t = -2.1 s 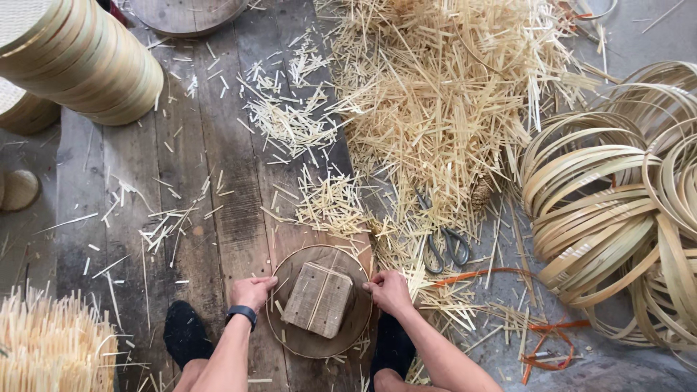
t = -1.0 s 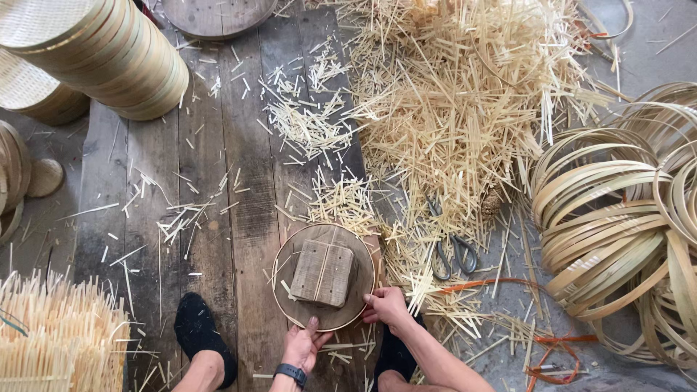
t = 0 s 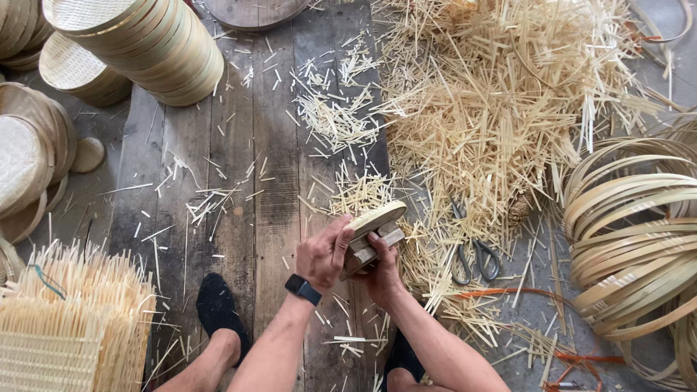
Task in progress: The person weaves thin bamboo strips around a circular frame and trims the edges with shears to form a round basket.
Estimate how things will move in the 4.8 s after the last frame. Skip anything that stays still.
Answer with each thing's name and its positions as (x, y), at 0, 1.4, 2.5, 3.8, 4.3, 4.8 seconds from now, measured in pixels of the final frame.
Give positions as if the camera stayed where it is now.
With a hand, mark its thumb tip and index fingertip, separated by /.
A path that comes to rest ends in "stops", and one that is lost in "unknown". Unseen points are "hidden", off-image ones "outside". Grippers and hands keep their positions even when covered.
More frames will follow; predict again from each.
round wooden mold with block base: (370, 237) (403, 281) (330, 255) (335, 250) hidden hidden
round woven bamboo basket: (368, 222) (293, 94) (290, 59) stops
woven bamboo mat: (54, 343) (54, 343) outside outside (317, 257) (324, 254)
left hand: (347, 233)/(349, 214) (303, 218)/(303, 214) (94, 335)/(83, 324) (85, 279)/(98, 263) (327, 313)/(322, 297) (281, 265)/(274, 256)
right hand: (372, 236)/(361, 231) (432, 288)/(418, 279) (357, 293)/(357, 299) (394, 271)/(391, 272) (381, 260)/(387, 258) (380, 253)/(388, 248)

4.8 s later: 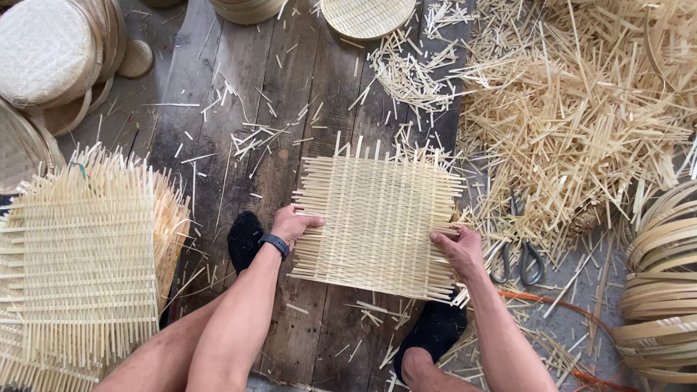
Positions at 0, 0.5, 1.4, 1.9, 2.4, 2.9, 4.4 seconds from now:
woven bamboo mat: (377, 223) (374, 222) (392, 209) (396, 206) (399, 217) stops
thin bamboo hoop: hidden hidden outside outside outside (485, 312) (415, 212)
left hand: (322, 222)/(314, 211) (355, 256)/(358, 202) (383, 278)/(399, 226) (384, 278)/(401, 224) (449, 207)/(447, 176) (429, 228)/(435, 224) (331, 168)/(333, 190)
right hand: (430, 234)/(436, 229) (427, 234)/(436, 230) outside outside outside (489, 247)/(502, 226) (524, 197)/(497, 216)

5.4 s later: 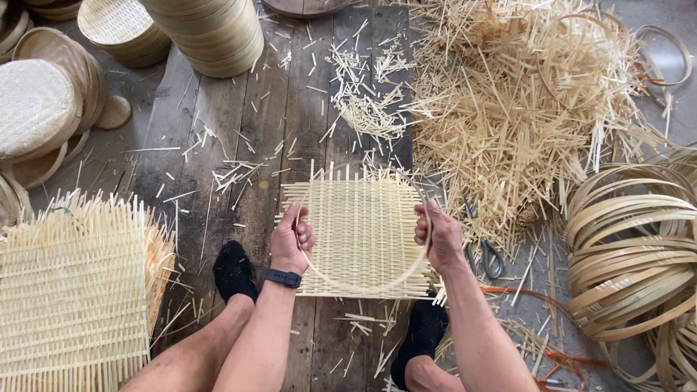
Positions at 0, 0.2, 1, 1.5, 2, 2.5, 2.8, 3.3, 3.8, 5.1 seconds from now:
woven bamboo mat: (357, 234) (357, 234) (357, 234) (357, 234) (357, 234) (357, 234) (363, 228) (371, 230) (372, 226) (365, 244)
thin bamboo hoop: (364, 231) (359, 232) (354, 223) (360, 235) (359, 237) (364, 238) (380, 236) (380, 236) (380, 236) hidden
left hand: (294, 204)/(301, 215) (302, 216)/(302, 218) (306, 225)/(302, 219) (309, 232)/(304, 228) (309, 235)/(303, 231) (315, 236)/(309, 230) (365, 198)/(363, 182) (366, 193)/(366, 185) (367, 189)/(368, 184) (357, 189)/(350, 204)
right hand: (430, 204)/(417, 213) (410, 225)/(413, 218) (400, 223)/(406, 218) (404, 231)/(412, 227) (405, 233)/(411, 228) (392, 242)/(408, 220) (352, 289)/(353, 250) (359, 272)/(355, 251) (354, 264)/(353, 250) (397, 200)/(396, 217)

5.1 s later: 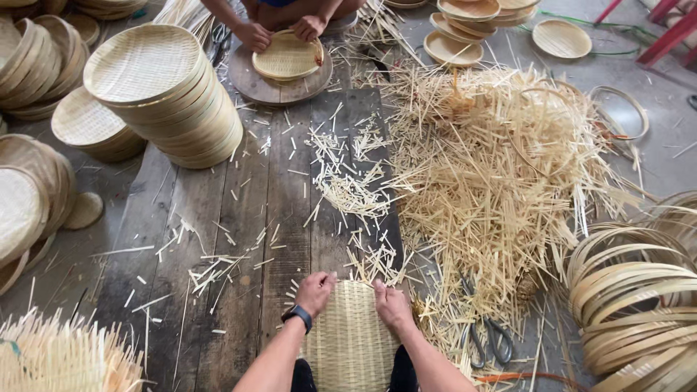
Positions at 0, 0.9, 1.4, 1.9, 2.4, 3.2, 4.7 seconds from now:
round wooden mold with block base: hidden (347, 340) (334, 356) (348, 340) (350, 338) (346, 333) (360, 337)
woven bamboo mat: (348, 332) (352, 360) (337, 359) (350, 342) (355, 339) (355, 336) (367, 337)
metal shears: (484, 332) (484, 332) (462, 318) (455, 363) (472, 353) (491, 321) (416, 321)
left hand: (334, 273)/(329, 288) outside/(350, 390) (375, 375)/(328, 316) (372, 380)/(366, 308) (377, 365)/(334, 309) (377, 361)/(335, 305) (384, 362)/(346, 304)
right hand: (377, 280)/(379, 295) (487, 339)/(492, 349) (457, 344)/(462, 337) (452, 387)/outside (461, 369)/(468, 375) (493, 343)/(512, 323) (422, 339)/(435, 318)

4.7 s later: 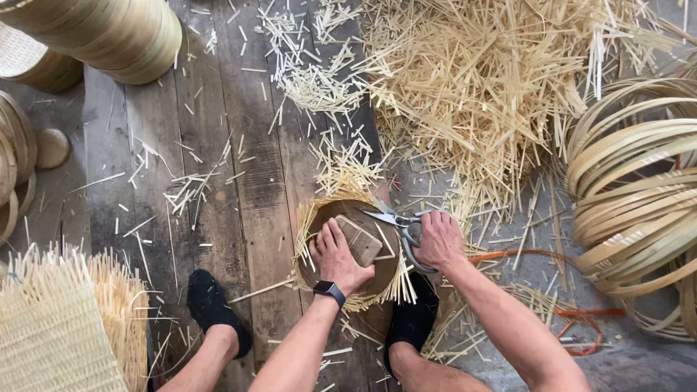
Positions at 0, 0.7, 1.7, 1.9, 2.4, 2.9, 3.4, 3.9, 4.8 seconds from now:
round wooden mold with block base: (352, 245) (348, 252) (350, 250) (346, 251) (339, 246) (342, 251) (341, 251) (340, 251) (337, 257)
woven bamboo mat: (351, 248) (347, 256) (345, 251) (342, 252) (337, 248) (339, 253) (340, 253) (339, 252) (337, 260)
left hand: (371, 268)/(328, 218) (353, 289)/(351, 219) (357, 283)/(346, 221) (348, 288)/(349, 224) (371, 258)/(312, 221) (362, 275)/(330, 216) (347, 293)/(349, 225) (371, 266)/(336, 221) (360, 281)/(333, 220)
right hand: (413, 243)/(429, 222) (419, 236)/(436, 223) (411, 237)/(421, 220) (424, 241)/(431, 227) (424, 240)/(430, 224) (424, 224)/(423, 214) (416, 233)/(423, 222) (420, 217)/(419, 210) (409, 229)/(415, 227)

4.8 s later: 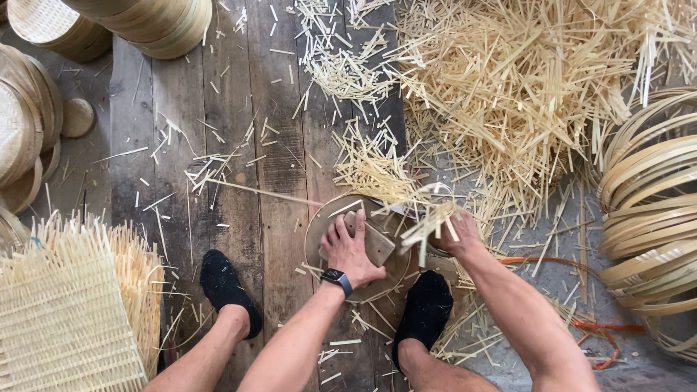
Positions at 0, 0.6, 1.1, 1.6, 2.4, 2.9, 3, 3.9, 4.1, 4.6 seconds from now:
round wooden mold with block base: (359, 245) (359, 250) (357, 253) (368, 256) (368, 256) (366, 259) (366, 258) (360, 232) (361, 226) (379, 215)
woven bamboo mat: (358, 248) (358, 250) (356, 253) (366, 258) (370, 260) (365, 260) (366, 259) (360, 232) (347, 225) (370, 202)
metal shears: (423, 218) (424, 224) (479, 198) (488, 210) stops
bunch of bamboo offcuts: (430, 223) (430, 223) (430, 223) (396, 188) hidden hidden hidden hidden hidden hidden
left hand: (380, 272)/(358, 208) (363, 289)/(380, 224) (360, 291)/(383, 226) (366, 179)/(359, 174) (377, 202)/(370, 202) (321, 238)/(315, 235) (323, 239)/(317, 234) (331, 257)/(325, 251) (339, 253)/(321, 232) (342, 229)/(340, 204)
right hand: (433, 223)/(439, 222) (428, 232)/(448, 214) (465, 197)/(474, 216) (421, 237)/(424, 238) (412, 236)/(416, 238) (410, 251)/(419, 250) (411, 251)/(419, 252) (400, 254)/(411, 247) (377, 265)/(414, 198) (370, 235)/(396, 212)

